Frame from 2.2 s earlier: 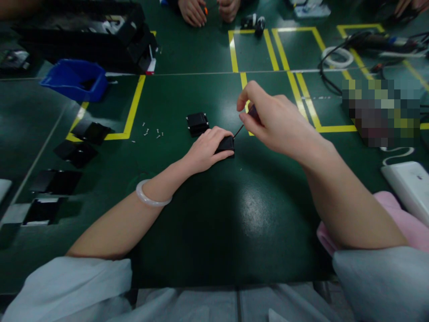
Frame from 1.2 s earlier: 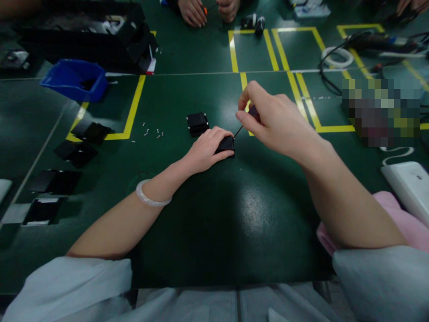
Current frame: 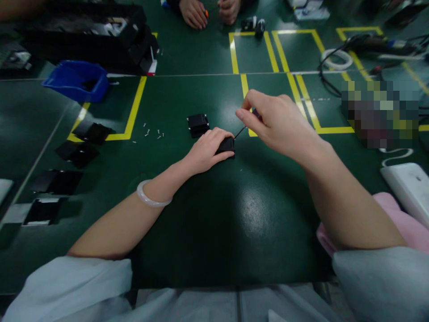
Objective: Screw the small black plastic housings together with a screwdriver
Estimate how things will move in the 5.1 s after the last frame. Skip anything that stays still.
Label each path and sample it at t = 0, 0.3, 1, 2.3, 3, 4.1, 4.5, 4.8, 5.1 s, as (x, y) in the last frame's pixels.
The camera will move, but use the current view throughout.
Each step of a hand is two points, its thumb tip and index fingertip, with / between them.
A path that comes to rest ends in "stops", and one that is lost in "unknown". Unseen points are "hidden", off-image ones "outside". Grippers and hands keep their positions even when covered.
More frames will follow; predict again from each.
right hand: (237, 112)/(240, 115) (247, 113)/(238, 107) (244, 112)/(237, 110) (245, 113)/(239, 107) (242, 114)/(240, 113) (240, 116)/(239, 114) (242, 116)/(239, 113) stops

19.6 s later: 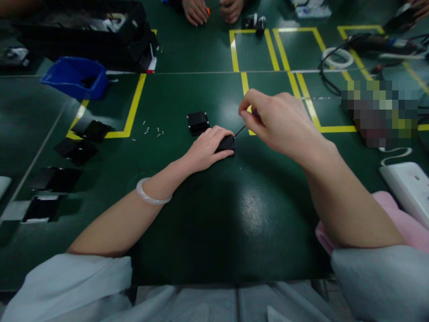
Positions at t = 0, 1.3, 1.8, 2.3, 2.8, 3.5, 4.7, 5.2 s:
left hand: (233, 152)/(233, 138) (233, 152)/(233, 138) (233, 152)/(233, 138) (233, 152)/(233, 138) (233, 152)/(233, 138) (233, 153)/(234, 136) (235, 136)/(233, 132) (233, 133)/(230, 126)

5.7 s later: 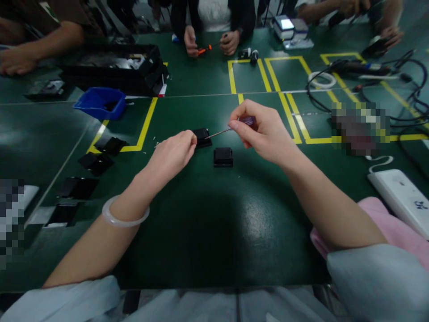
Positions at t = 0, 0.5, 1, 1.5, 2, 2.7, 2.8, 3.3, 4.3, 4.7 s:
small purple-handled screwdriver: (232, 128) (234, 109) (244, 132) (237, 140) (232, 145) (231, 141) (233, 143) (241, 139) (237, 141) (237, 141)
black plastic housing cover: (223, 156) (223, 156) (223, 156) (223, 156) (225, 153) (222, 157) (223, 159) (212, 146) (225, 157) (228, 161)
left hand: (194, 146)/(193, 146) (166, 145)/(164, 145) (174, 145)/(163, 132) (170, 138)/(168, 132) (223, 162)/(221, 145) (221, 166)/(219, 152) (222, 167)/(221, 153) (205, 144)/(216, 151) (224, 167)/(224, 152) (225, 171)/(222, 147)
right hand: (229, 122)/(232, 128) (236, 114)/(231, 116) (238, 146)/(237, 136) (231, 165)/(231, 142) (230, 164)/(226, 147) (231, 165)/(227, 147) (230, 166)/(228, 147) (241, 153)/(238, 146) (229, 167)/(225, 149) (229, 170)/(227, 156)

